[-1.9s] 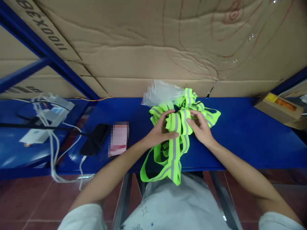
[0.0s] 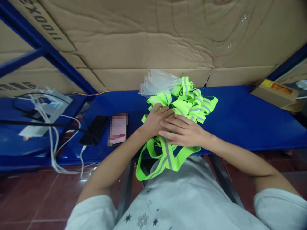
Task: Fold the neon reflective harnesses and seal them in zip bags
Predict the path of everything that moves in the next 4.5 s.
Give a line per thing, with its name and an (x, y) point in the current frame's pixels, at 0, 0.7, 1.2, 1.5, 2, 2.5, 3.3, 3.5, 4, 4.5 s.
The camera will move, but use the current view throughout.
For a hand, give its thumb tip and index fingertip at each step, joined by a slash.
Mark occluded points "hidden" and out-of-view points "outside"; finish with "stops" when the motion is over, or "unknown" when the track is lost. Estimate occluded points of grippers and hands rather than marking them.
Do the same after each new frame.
neon reflective harness: (167, 142) (169, 139) (170, 139) (169, 142) (168, 143) (168, 144) (171, 137) (174, 132) (182, 127) (185, 122)
left hand: (173, 120)/(172, 120) (170, 110)/(171, 108) (171, 113)/(172, 111) (173, 119)/(174, 112) (172, 116)/(171, 110) (171, 117)/(171, 111) (177, 101)/(176, 96) (184, 93)/(179, 95) (181, 104)/(187, 89) (178, 100)/(192, 77)
right hand: (171, 140)/(159, 135) (177, 124)/(175, 106) (175, 124)/(174, 107) (174, 125)/(173, 109) (174, 123)/(174, 108) (173, 123)/(174, 108) (182, 107)/(184, 97) (186, 97)/(186, 95) (193, 97)/(189, 93) (207, 79)/(193, 85)

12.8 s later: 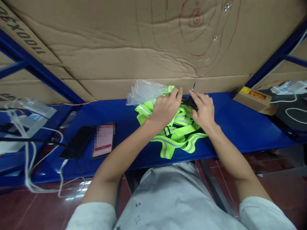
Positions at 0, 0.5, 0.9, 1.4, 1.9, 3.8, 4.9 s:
neon reflective harness: (178, 131) (179, 131) (180, 132) (175, 128) (177, 124) (177, 114) (173, 113)
left hand: (174, 99)/(180, 88) (180, 104)/(192, 91) (180, 106)/(197, 92) (184, 121)/(191, 92) (185, 94)/(179, 99) (184, 95)/(182, 87) (159, 59)/(185, 79)
right hand: (192, 108)/(189, 91) (190, 112)/(184, 99) (189, 112)/(186, 93) (190, 108)/(197, 95) (193, 111)/(193, 86) (177, 71)/(178, 72) (178, 80)/(169, 73)

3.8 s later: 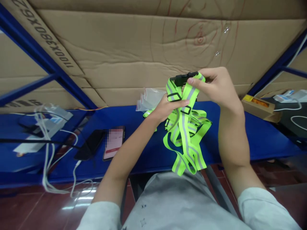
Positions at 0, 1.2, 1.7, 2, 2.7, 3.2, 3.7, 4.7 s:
neon reflective harness: (184, 118) (181, 117) (179, 114) (179, 109) (176, 102) (177, 99) (174, 101) (179, 94)
left hand: (191, 102)/(189, 94) (170, 72)/(192, 88) (184, 92)/(189, 89) (181, 86)/(189, 89) (176, 80)/(188, 81) (181, 91)/(187, 86) (166, 70)/(180, 80) (180, 92)/(181, 80)
right hand: (186, 82)/(187, 82) (186, 88)/(178, 83) (185, 90)/(181, 87) (180, 88)/(177, 78) (187, 89)/(181, 58) (182, 83)/(180, 78) (181, 92)/(176, 78) (180, 85)/(180, 78)

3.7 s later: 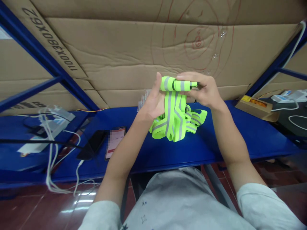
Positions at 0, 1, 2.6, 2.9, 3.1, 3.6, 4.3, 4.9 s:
neon reflective harness: (175, 102) (178, 95) (173, 88) (177, 83) (180, 80) (179, 87) stops
left hand: (167, 74)/(180, 82) (180, 93)/(181, 82) (169, 81)/(163, 76) (168, 80)/(175, 79) (176, 82)/(180, 80) (188, 100)/(187, 95) (176, 89)/(172, 74) (191, 99)/(184, 86)
right hand: (180, 93)/(176, 80) (180, 87)/(180, 80) (177, 86)/(175, 76) (179, 79)/(184, 70) (184, 75)/(189, 67) (181, 78)/(188, 76) (184, 72)/(185, 75) (180, 81)/(185, 74)

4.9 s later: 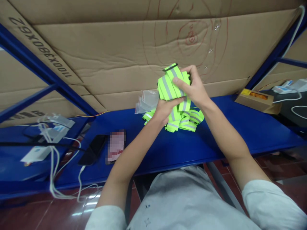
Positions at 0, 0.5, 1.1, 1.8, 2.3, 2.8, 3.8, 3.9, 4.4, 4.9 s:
neon reflective harness: (174, 86) (176, 85) (172, 88) (197, 91) (202, 101) (209, 96) (198, 115) (196, 120) (196, 126) (207, 106)
clear zip bag: (148, 100) (148, 100) (148, 100) (148, 100) (160, 96) (164, 92) (185, 104) (184, 107) (177, 118) (177, 117)
clear zip bag: hidden hidden hidden hidden (160, 99) (164, 94) (161, 87) stops
left hand: (187, 97)/(179, 85) (181, 95)/(182, 85) (177, 94)/(171, 69) (152, 92)/(146, 81) (155, 94)/(157, 84) (159, 86)/(164, 85) (184, 108)/(188, 104) (184, 108)/(187, 105) (180, 121)/(186, 99) (181, 123)/(186, 96)
right hand: (174, 80)/(179, 72) (177, 90)/(175, 73) (181, 81)/(172, 60) (196, 86)/(197, 83) (201, 96)/(203, 93) (212, 93)/(211, 88) (198, 114)/(192, 104) (194, 124)/(189, 112) (193, 131)/(186, 121) (206, 103)/(201, 98)

